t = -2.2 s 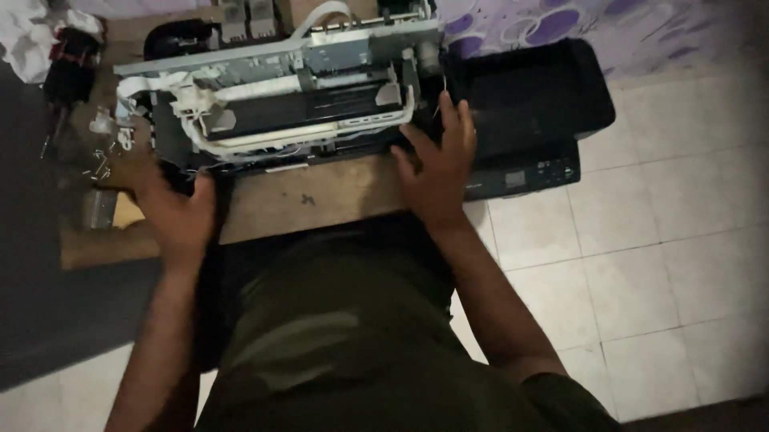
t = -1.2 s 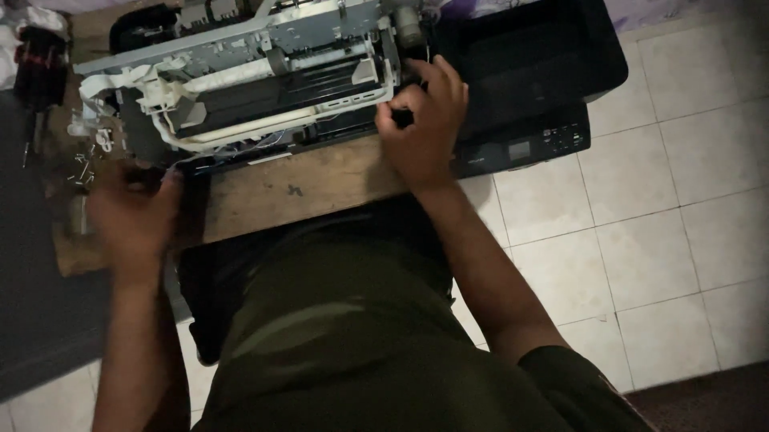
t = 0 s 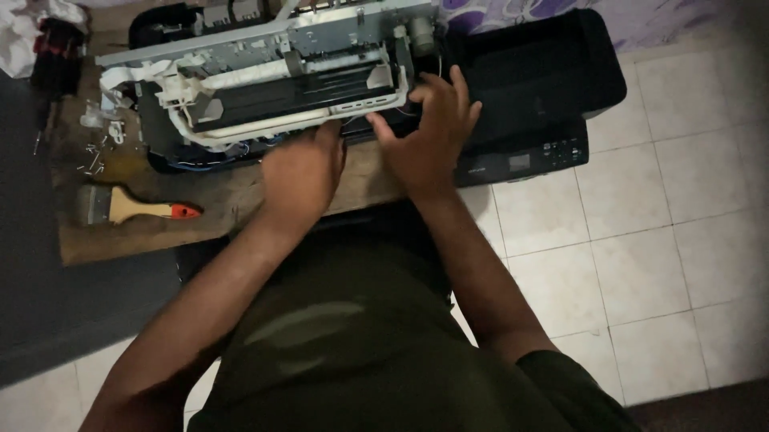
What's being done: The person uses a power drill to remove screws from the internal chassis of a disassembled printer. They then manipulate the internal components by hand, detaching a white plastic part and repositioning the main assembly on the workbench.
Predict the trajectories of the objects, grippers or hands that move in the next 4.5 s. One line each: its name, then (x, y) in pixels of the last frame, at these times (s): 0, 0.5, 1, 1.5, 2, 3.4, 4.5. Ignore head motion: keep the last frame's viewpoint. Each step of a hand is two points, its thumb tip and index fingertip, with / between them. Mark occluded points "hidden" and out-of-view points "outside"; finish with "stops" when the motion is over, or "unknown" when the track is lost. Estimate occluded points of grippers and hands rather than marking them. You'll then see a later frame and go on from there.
thin grey ribbon cable: (351, 120) (341, 125) (268, 160) stops
left hand: (342, 143)/(334, 130) (339, 135)/(331, 129) (353, 158)/(353, 135) (363, 169)/(353, 122) (362, 179)/(341, 122) (344, 160)/(346, 121) (346, 172)/(342, 120)
right hand: (373, 118)/(412, 99) (355, 124)/(426, 61) (356, 116)/(415, 73) (360, 113)/(414, 70) (384, 112)/(411, 69) (367, 115)/(408, 67) (357, 118)/(410, 66)

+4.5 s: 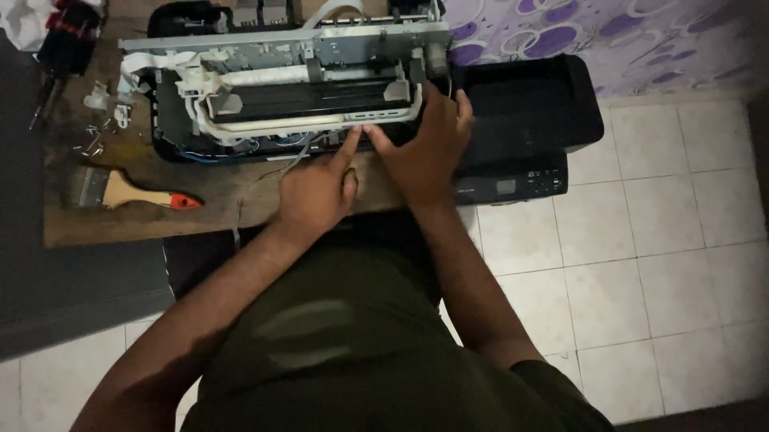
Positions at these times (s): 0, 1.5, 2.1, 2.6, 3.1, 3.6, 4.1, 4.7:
left hand: (353, 178)/(355, 128) (352, 175)/(358, 126) (351, 176)/(358, 126) (354, 176)/(356, 126) (351, 176)/(351, 124) (350, 178)/(354, 125) (348, 182)/(348, 130) (303, 165)/(290, 146)
right hand: (370, 127)/(426, 85) (407, 124)/(430, 95) (406, 132)/(420, 135) (407, 134)/(403, 125) (399, 139)/(399, 123) (404, 139)/(400, 128) (403, 141)/(400, 127) (361, 144)/(385, 112)

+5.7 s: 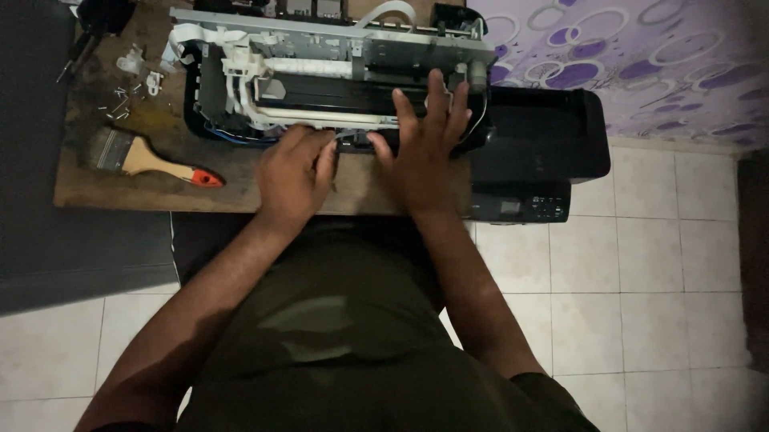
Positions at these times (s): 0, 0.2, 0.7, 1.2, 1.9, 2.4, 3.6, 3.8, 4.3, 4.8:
thin grey ribbon cable: (341, 136) (337, 137) (263, 198) (252, 201) (251, 183) (246, 176) (257, 181) (254, 186) (337, 144) (246, 199)
left hand: (329, 145)/(332, 134) (330, 147)/(333, 142) (344, 152)/(344, 148) (343, 149)/(340, 148) (341, 134)/(337, 137) (338, 136)/(329, 153) (362, 141)/(352, 146) (346, 142)/(346, 133) (331, 155)/(327, 153) (328, 152)/(323, 154)
right hand: (369, 138)/(396, 95) (368, 135)/(398, 97) (368, 133)/(397, 95) (370, 131)/(400, 94) (376, 131)/(400, 99) (376, 129)/(399, 101) (375, 138)/(401, 99) (375, 128)/(399, 99) (360, 143)/(395, 97) (353, 132)/(394, 95)

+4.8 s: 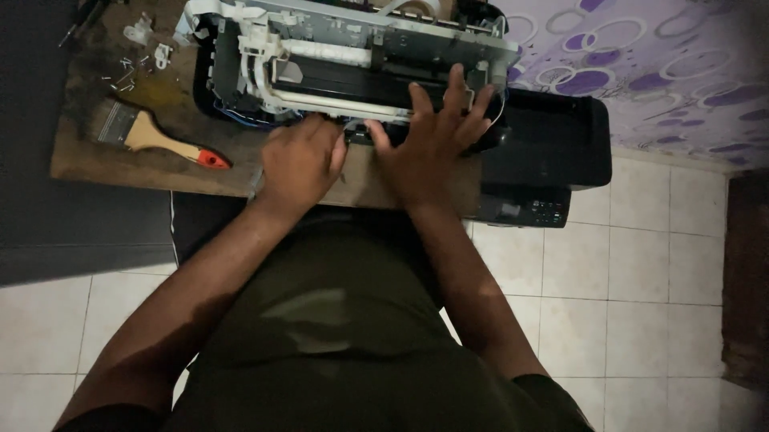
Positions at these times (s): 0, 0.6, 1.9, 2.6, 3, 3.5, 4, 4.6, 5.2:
thin grey ribbon cable: (256, 182) (256, 177) hidden hidden hidden (339, 127) hidden hidden (335, 115)
left hand: (340, 140)/(335, 142) (341, 129)/(333, 133) (352, 123)/(335, 129) (353, 124)/(328, 138) (353, 124)/(333, 142) (333, 140)/(332, 131) (317, 119)/(316, 122) (325, 119)/(316, 118) (322, 115)/(318, 120)
right hand: (366, 122)/(412, 86) (368, 122)/(409, 88) (371, 123)/(408, 89) (394, 149)/(395, 126) (395, 146)/(395, 127) (390, 150)/(399, 125) stops

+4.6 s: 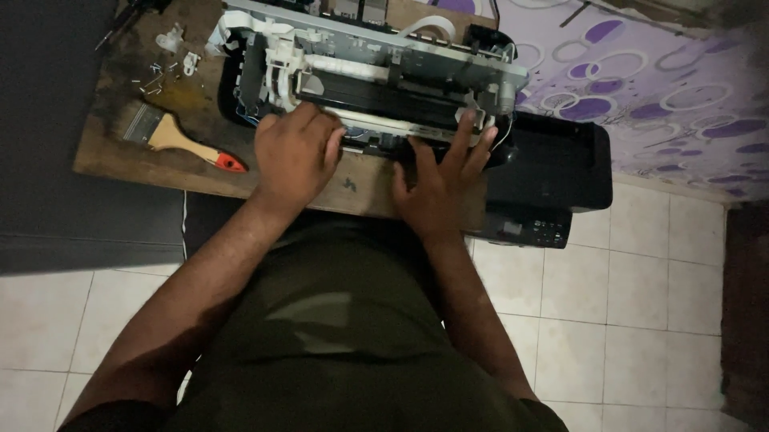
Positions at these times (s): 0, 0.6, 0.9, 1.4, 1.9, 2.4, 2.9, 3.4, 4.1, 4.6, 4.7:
thin grey ribbon cable: hidden (353, 126) (352, 129) (355, 128) (353, 128) (349, 129) (347, 132) (321, 134) (257, 122) stops
left hand: (344, 129)/(335, 128) (340, 125)/(336, 130) (338, 126)/(332, 129) (342, 123)/(332, 130) (337, 121)/(330, 129) (340, 127)/(335, 129) (337, 128)/(331, 137) (306, 147)/(305, 151) (227, 118)/(225, 114) (236, 123)/(232, 122) (234, 122)/(233, 124)
right hand: (401, 166)/(413, 142) (401, 166)/(413, 142) (400, 165)/(413, 140) (401, 164)/(414, 142) (398, 164)/(412, 139) (362, 132)/(360, 134) (359, 130)/(359, 134) (361, 138)/(366, 145) (330, 156)/(317, 131) (307, 159)/(290, 127) (298, 158)/(279, 132)

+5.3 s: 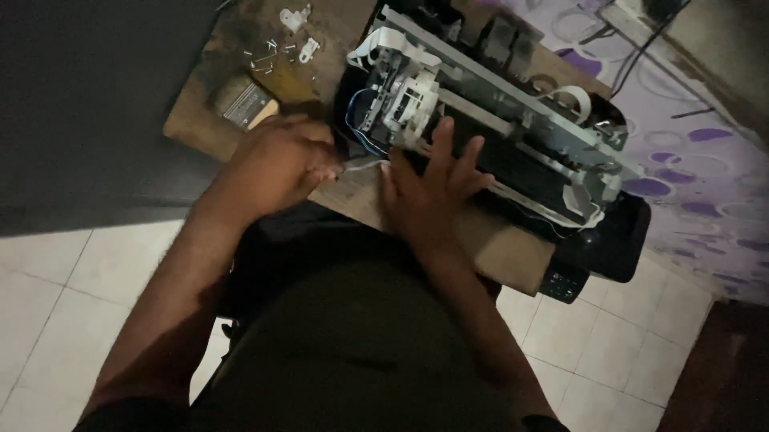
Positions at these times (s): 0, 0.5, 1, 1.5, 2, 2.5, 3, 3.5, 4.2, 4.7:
thin grey ribbon cable: (361, 166) (358, 165) (362, 161) (361, 155) (362, 158) (361, 154) (351, 139) (363, 146) stops
left hand: (333, 173)/(333, 172) (342, 159)/(351, 134) (352, 150)/(360, 128) (350, 143)/(355, 118) (348, 148)/(350, 137) (347, 137)/(342, 131) (339, 128)/(354, 96) (348, 135)/(344, 136) (345, 119)/(333, 125) (345, 124)/(337, 114)
right hand: (382, 160)/(395, 148) (384, 171)/(391, 166) (374, 160)/(398, 149) (368, 161)/(398, 155) (374, 155)/(402, 159) (373, 153)/(398, 147) (385, 164)/(393, 158) (390, 164)/(393, 152) (391, 152)/(394, 144) (391, 146)/(392, 145)

